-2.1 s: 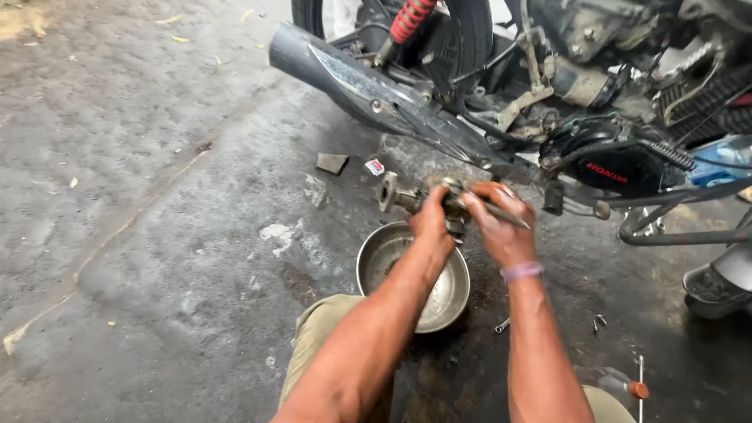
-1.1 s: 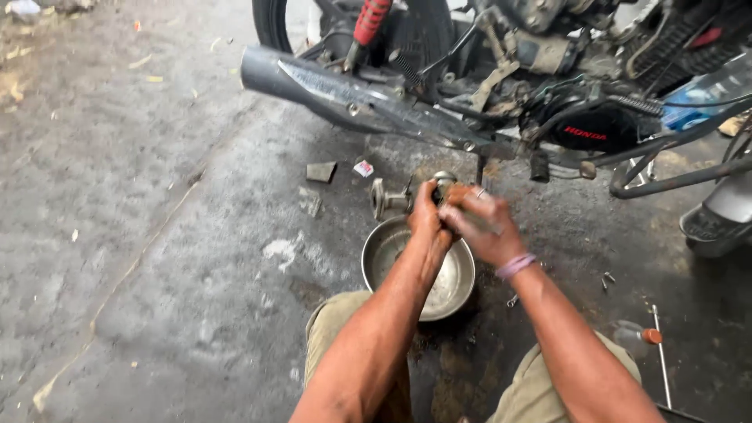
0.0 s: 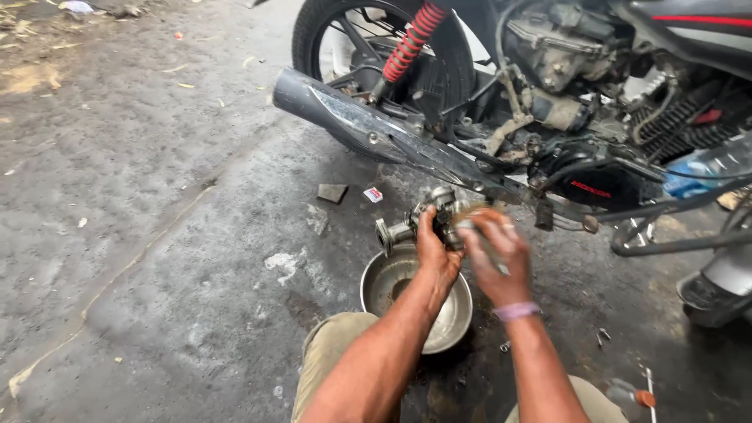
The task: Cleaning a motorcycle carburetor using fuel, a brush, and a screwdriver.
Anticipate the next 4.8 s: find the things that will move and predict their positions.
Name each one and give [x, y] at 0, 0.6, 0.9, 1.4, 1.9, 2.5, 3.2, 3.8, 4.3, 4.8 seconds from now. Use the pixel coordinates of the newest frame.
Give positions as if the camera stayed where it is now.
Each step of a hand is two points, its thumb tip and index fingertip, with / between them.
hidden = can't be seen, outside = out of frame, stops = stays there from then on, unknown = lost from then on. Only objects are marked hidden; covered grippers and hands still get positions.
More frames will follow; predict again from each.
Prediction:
metal carburetor: [428, 223] [432, 216] [433, 214] [425, 216] [442, 213] [442, 212] [457, 212] [456, 211] [456, 211] [457, 201]
flat cleaning brush: [479, 235] [490, 236] [483, 224] [488, 223] [505, 222] [514, 215] [507, 217] [523, 214] [520, 203] [552, 246]
left hand: [428, 203]/[451, 199] [437, 201]/[447, 207] [443, 204]/[453, 213] [439, 197]/[449, 202] [445, 206]/[453, 208] [450, 217]/[451, 214] [474, 226]/[441, 184] [471, 230]/[448, 186] [476, 232]/[455, 184] [446, 220]/[448, 172]
right hand: [466, 232]/[473, 219] [466, 223]/[472, 216] [472, 220]/[474, 215] [476, 221]/[479, 220] [500, 215]/[497, 210] [502, 214]/[507, 212] [498, 203]/[497, 216] [506, 197]/[507, 213] [496, 201]/[503, 217] [555, 232]/[554, 239]

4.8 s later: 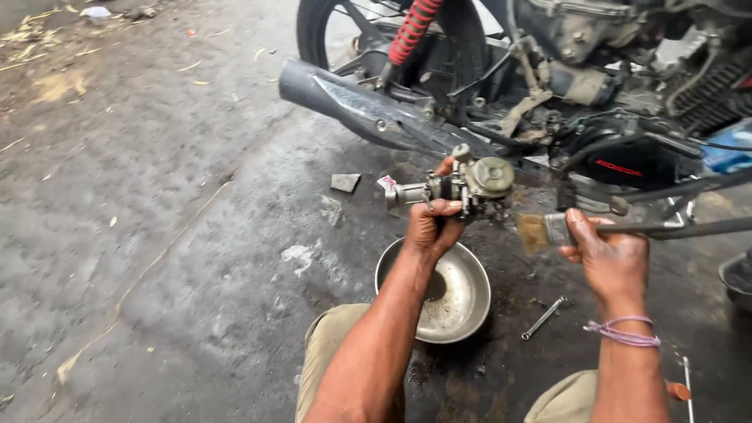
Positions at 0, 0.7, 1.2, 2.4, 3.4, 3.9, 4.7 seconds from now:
metal carburetor: [464, 186] [423, 182] [425, 191] [439, 203] [437, 204] [443, 196] [424, 198]
flat cleaning brush: [570, 229] [461, 241] [470, 212] [483, 183] [499, 185] [514, 187] [532, 287]
left hand: [453, 207]/[453, 156] [424, 184]/[408, 162] [427, 201]/[407, 174] [455, 217]/[442, 186] [448, 214]/[444, 188] [450, 211]/[436, 176] [433, 198]/[435, 191]
right hand: [572, 214]/[571, 220] [447, 265]/[454, 278] [468, 251]/[472, 269] [487, 198]/[485, 200] [488, 200]/[488, 194] [520, 210]/[520, 198] [492, 276]/[509, 266]

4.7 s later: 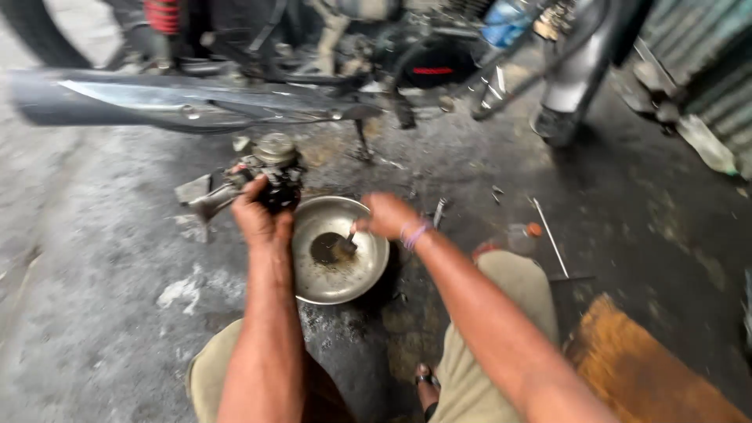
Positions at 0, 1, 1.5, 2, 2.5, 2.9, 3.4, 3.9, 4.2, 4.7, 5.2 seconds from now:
metal carburetor: [256, 176] [289, 161] [327, 192] [331, 189] [329, 185] [329, 189] [332, 192] [328, 192] [337, 192] [335, 203] [336, 199]
clear plastic fuel bottle with orange cap: [510, 241] [413, 166] [298, 77] [279, 99] [269, 128] [272, 130] [309, 87] [337, 91] [356, 75] [371, 64] [316, 105]
left hand: [265, 173]/[265, 164] [254, 146]/[293, 148] [304, 177]/[319, 178] [297, 167]/[323, 170] [300, 158]/[332, 167] [309, 156]/[330, 162] [319, 181]/[328, 177] [299, 175]/[314, 177] [331, 183]/[324, 175] [329, 189]/[312, 177] [311, 177]/[316, 177]

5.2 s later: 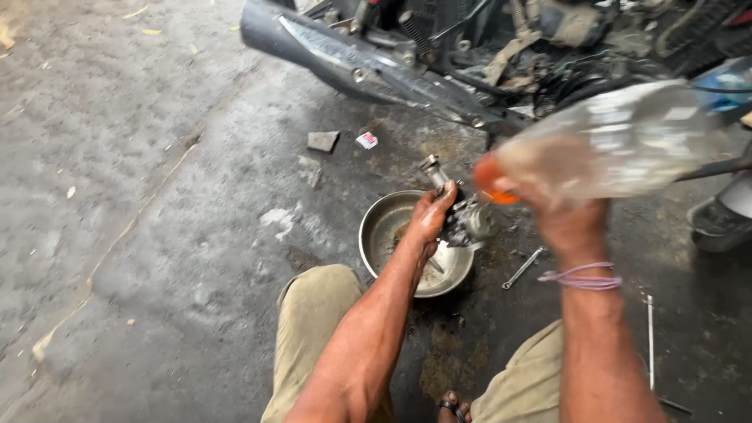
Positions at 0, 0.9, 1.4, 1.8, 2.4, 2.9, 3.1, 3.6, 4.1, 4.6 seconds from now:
metal carburetor: [463, 214] [451, 186] [460, 194] [456, 197] [458, 194] [476, 199] [487, 207] [472, 197] [453, 209] [438, 178]
clear plastic fuel bottle with orange cap: [602, 147] [635, 133] [631, 148] [609, 154] [670, 164] [665, 143] [664, 136] [694, 111] [647, 326] [596, 366]
left hand: [452, 185]/[452, 186] [421, 157]/[454, 170] [452, 169]/[471, 186] [447, 170]/[469, 194] [427, 173]/[483, 183] [469, 192]/[479, 184] [490, 231]/[483, 194] [459, 208]/[461, 196] [421, 185]/[471, 202] [427, 150]/[447, 165]
right hand: [503, 181]/[549, 139] [544, 148]/[575, 122] [525, 163]/[550, 131] [525, 160]/[575, 123] [545, 176]/[581, 142] [544, 162]/[574, 134] [554, 161]/[609, 127] [580, 143]/[621, 120] [636, 271]/[635, 266] [597, 372]/[603, 363]

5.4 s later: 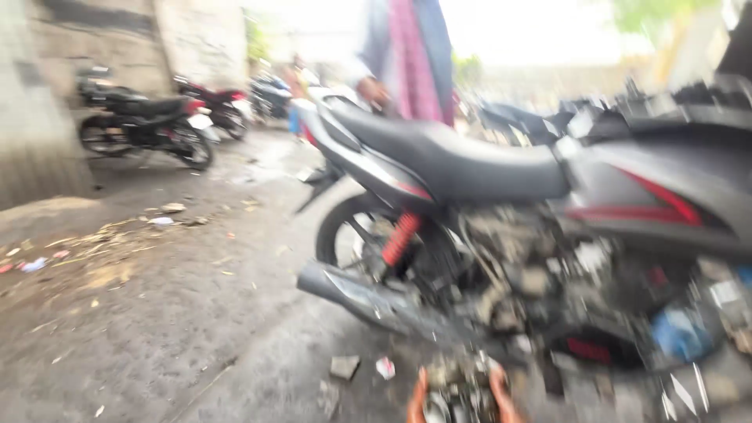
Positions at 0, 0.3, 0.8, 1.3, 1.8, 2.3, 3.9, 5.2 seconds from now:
metal carburetor: [458, 394] [463, 389] [474, 381] [472, 379] [465, 371] [453, 367] [481, 376] hidden

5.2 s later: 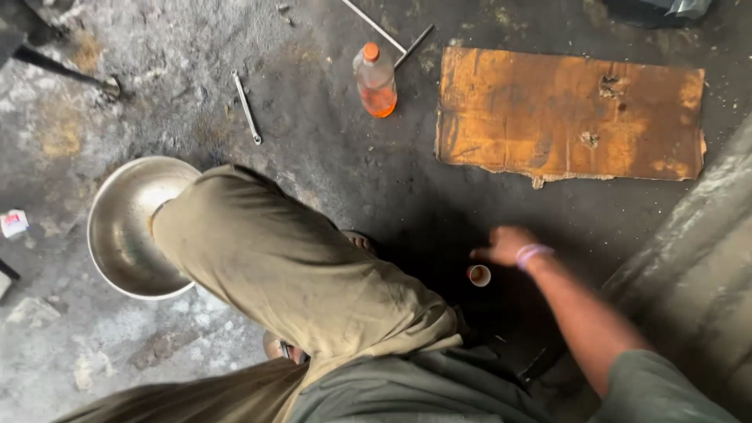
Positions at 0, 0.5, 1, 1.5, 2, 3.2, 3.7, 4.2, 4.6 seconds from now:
right hand: [473, 257]/[491, 246] [520, 272]/[523, 267] [428, 203]/[436, 199] [4, 169]/[36, 158] [176, 209]/[171, 194] outside [30, 217]/[45, 203] [71, 171]/[92, 169] outside/[18, 223]

